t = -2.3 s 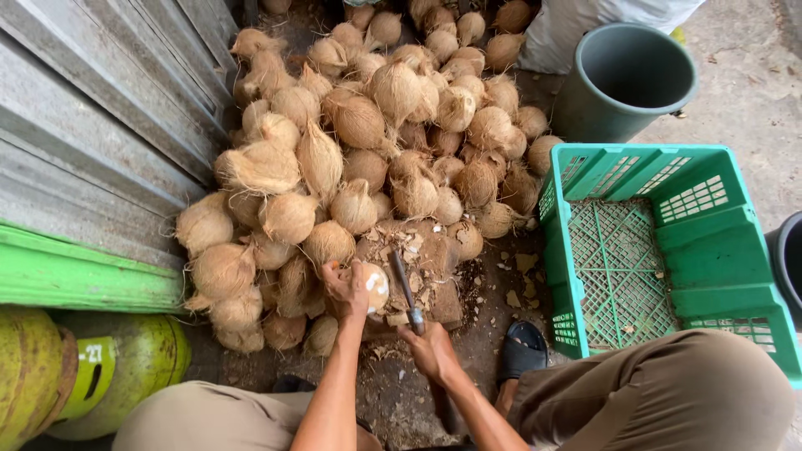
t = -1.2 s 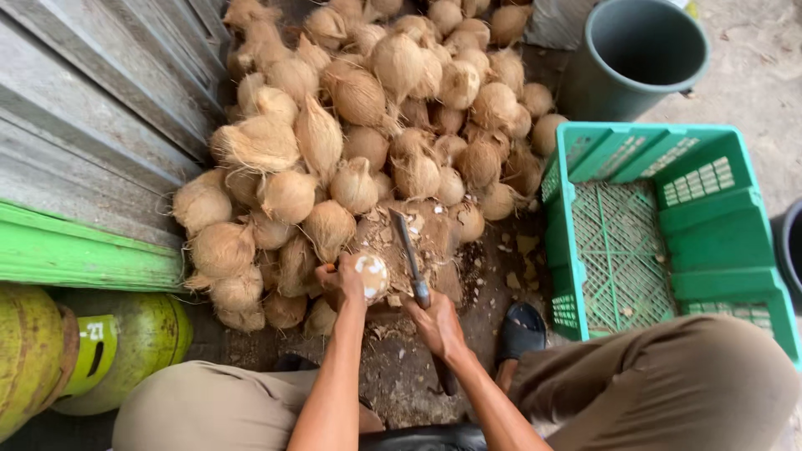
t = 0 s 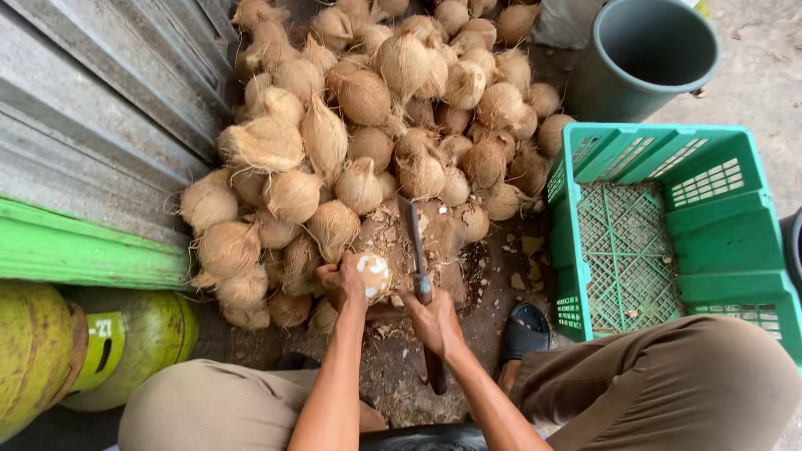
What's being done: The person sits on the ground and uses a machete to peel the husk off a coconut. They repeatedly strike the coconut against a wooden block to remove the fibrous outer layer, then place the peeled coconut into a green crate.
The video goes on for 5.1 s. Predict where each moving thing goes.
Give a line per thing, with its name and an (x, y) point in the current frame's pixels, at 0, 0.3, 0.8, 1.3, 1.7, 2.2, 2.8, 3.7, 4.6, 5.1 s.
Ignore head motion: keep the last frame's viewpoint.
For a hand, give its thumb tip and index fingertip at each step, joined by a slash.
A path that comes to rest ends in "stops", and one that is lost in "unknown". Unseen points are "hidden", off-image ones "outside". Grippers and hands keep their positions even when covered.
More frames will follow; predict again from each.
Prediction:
hatchet with wooden handle: (422, 286) (415, 298) (431, 284) (413, 310) (420, 307) (418, 303) (426, 294) (424, 302) (438, 281) (415, 304)
left hand: (349, 259)/(338, 272) (342, 255)/(334, 272) (346, 246)/(345, 270) (347, 251)/(346, 271) (349, 248)/(336, 266) (348, 249)/(332, 264) (364, 244)/(324, 250) (357, 240)/(336, 243) (364, 251)/(344, 235) (363, 248)/(345, 236)
right hand: (405, 301)/(414, 321) (404, 313)/(414, 329) (415, 296)/(430, 312) (403, 314)/(411, 328) (409, 314)/(420, 323) (406, 307)/(415, 324) (415, 308)/(423, 320) (410, 303)/(419, 317) (417, 300)/(421, 317) (408, 307)/(414, 320)

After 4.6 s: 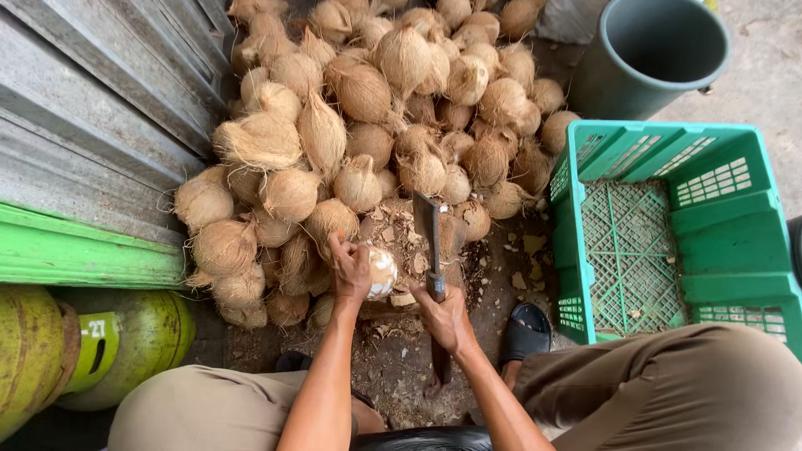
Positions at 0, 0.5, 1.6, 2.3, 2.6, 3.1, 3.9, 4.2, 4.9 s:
hatchet with wooden handle: (436, 283) (413, 306) (418, 295) (418, 291) (421, 313) (427, 294) (398, 310) (458, 284) (470, 266)
peeled coconut with white patches: (377, 272) (372, 279) (371, 274) (358, 278) (427, 250) (629, 322) (587, 305) stops
fibrous tan coconut: (289, 195) (289, 195) (289, 195) (289, 195) (289, 195) (289, 195) (279, 198) (260, 201) (381, 267)
left hand: (361, 252)/(341, 236) (360, 250)/(341, 237) (360, 249)/(335, 231) (370, 253)/(323, 237) (437, 228)/(396, 206) (649, 344)/(657, 302) (303, 197)/(239, 195) (290, 196)/(213, 192) (403, 270)/(345, 235)
right hand: (414, 302)/(419, 320) (405, 309)/(412, 323) (403, 303)/(412, 323) (404, 301)/(413, 314) (400, 300)/(409, 313) (409, 301)/(420, 316) (387, 319)/(398, 334) (436, 291)/(446, 310) (450, 271)/(458, 289)

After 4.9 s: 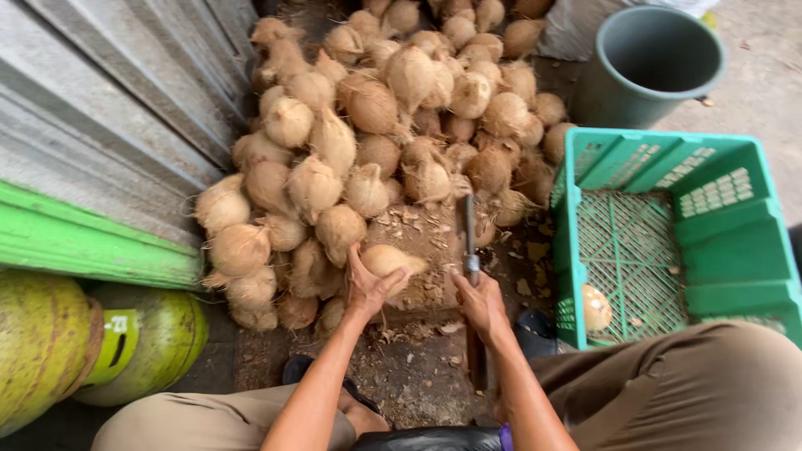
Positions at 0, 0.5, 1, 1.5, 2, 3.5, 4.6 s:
hatchet with wooden handle: (472, 267) (451, 296) (433, 301) (439, 292) (448, 285) (433, 277) (433, 277)
fibrous tan coconut: (386, 267) (392, 274) (383, 271) (390, 276) (387, 276) (375, 289) (375, 263)
tuft of coconut husk fiber: hidden hidden hidden hidden hidden (396, 315) (381, 372)
left hand: (407, 270)/(354, 236) (376, 245)/(361, 244) (376, 250)/(360, 244) (381, 253)/(366, 240) (371, 251)/(360, 236) (395, 275)/(373, 247) (392, 249)/(363, 243)
right hand: (453, 271)/(461, 289) (431, 294)/(440, 316) (419, 307)/(432, 326) (424, 300)/(437, 319) (431, 291)/(436, 310) (390, 317)/(404, 306) (399, 374)/(407, 373)

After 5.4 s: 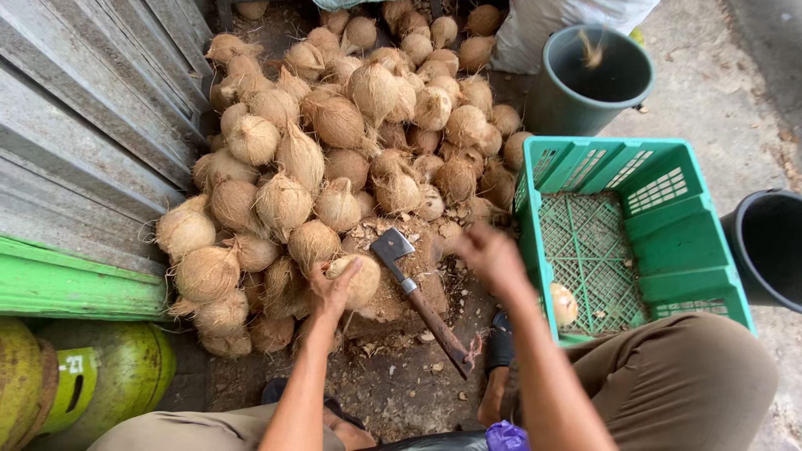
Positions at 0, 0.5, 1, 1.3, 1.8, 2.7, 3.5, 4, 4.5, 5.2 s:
hatchet with wooden handle: (409, 287) (410, 290) (413, 298) (414, 306) (422, 306) (416, 311) (406, 318) (408, 314) (401, 319) (406, 311)
fibrous tan coconut: (356, 279) (357, 289) (362, 288) (363, 290) (365, 294) (367, 297) (359, 289) (362, 294) (364, 296) (357, 285)
left hand: (357, 267)/(322, 263) (365, 275)/(330, 255) (341, 264)/(346, 279) (340, 269)/(347, 281) (341, 273)/(346, 282) (343, 278)/(347, 285) (342, 277)/(343, 286) (337, 274)/(340, 283) (343, 275)/(344, 283) (357, 273)/(329, 260)
right hand: (456, 239)/(471, 230) (410, 315)/(420, 296) (406, 319)/(410, 325) (405, 321)/(413, 332) (406, 322)/(412, 335) (402, 322)/(416, 339) (393, 330)/(408, 344) (394, 326)/(406, 343) (390, 328)/(407, 343) (397, 325)/(410, 337)

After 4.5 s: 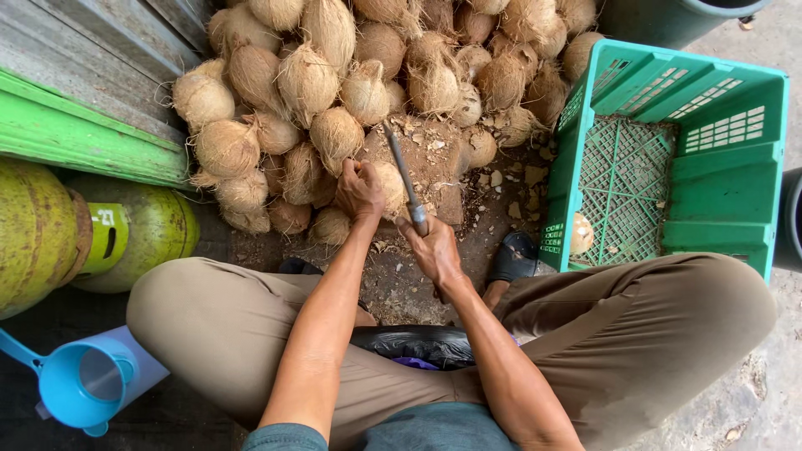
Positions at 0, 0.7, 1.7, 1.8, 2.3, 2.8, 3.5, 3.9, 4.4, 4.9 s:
hatchet with wooden handle: (417, 215) (423, 209) (432, 214) (423, 209) (415, 210) (427, 221) (446, 205) (438, 215) (435, 214) (421, 220)
left hand: (364, 162)/(363, 171) (379, 160)/(351, 143) (363, 148)/(368, 156) (364, 150)/(365, 156) (360, 151)/(353, 151) (376, 148)/(363, 157) (358, 156)/(361, 172) (361, 158)/(363, 175) (360, 163)/(364, 169) (358, 160)/(360, 176)

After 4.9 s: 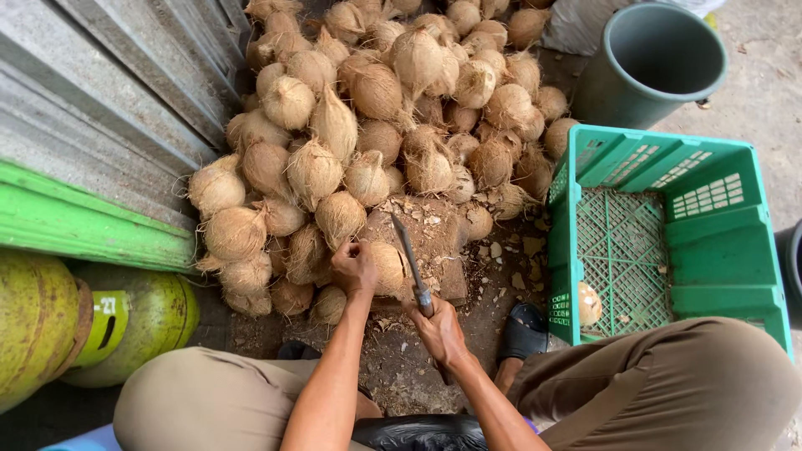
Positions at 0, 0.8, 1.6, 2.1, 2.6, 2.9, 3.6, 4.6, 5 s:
hatchet with wooden handle: (424, 298) (436, 283) (453, 277) (435, 295) (428, 292) (429, 296) (420, 282) (434, 281) (438, 278)
left hand: (361, 240)/(363, 255) (380, 241)/(359, 246) (364, 245)/(347, 248) (364, 239)/(340, 239) (364, 240)/(344, 241) (368, 245)/(344, 239) (362, 230)/(336, 229) (372, 230)/(344, 229) (375, 243)/(336, 244)
right hand: (407, 304)/(424, 323) (422, 295)/(430, 299) (425, 293)/(432, 312) (416, 293)/(424, 311) (416, 303)/(422, 313) (417, 303)/(426, 316) (408, 296)/(421, 312) (418, 289)/(423, 305) (420, 292)/(429, 300)

